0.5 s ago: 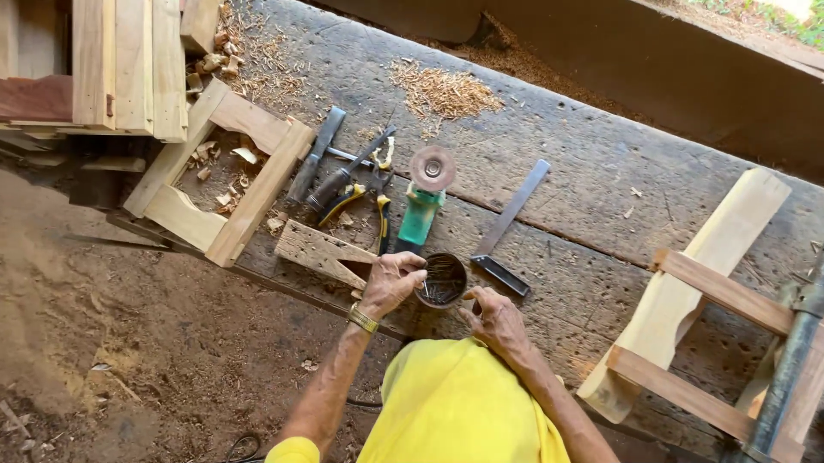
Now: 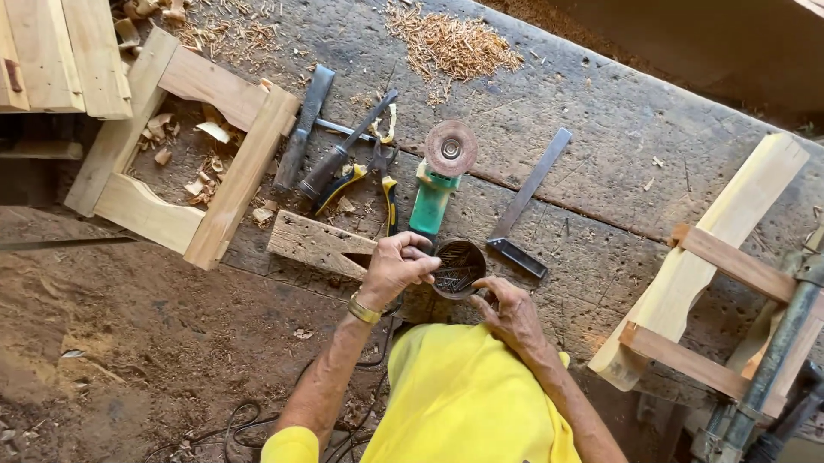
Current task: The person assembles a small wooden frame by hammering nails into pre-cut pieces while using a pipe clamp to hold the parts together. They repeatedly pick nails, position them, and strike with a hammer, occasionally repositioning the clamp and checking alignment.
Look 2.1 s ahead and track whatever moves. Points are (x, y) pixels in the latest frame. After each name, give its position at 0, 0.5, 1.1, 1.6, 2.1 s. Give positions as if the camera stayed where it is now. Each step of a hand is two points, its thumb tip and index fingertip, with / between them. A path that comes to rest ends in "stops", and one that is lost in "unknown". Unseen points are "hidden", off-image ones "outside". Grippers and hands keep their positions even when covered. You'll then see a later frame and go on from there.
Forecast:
yellow and black handled pliers: (373, 177) (373, 177) (404, 282) (543, 330) (560, 307)
left hand: (435, 258)/(427, 243) (345, 178)/(345, 158) (407, 296)/(397, 290) (559, 342)/(534, 335) (440, 248)/(446, 240)
right hand: (472, 299)/(473, 285) (480, 302)/(479, 289) (486, 348)/(507, 270) (531, 383)/(528, 357) (554, 334)/(560, 319)

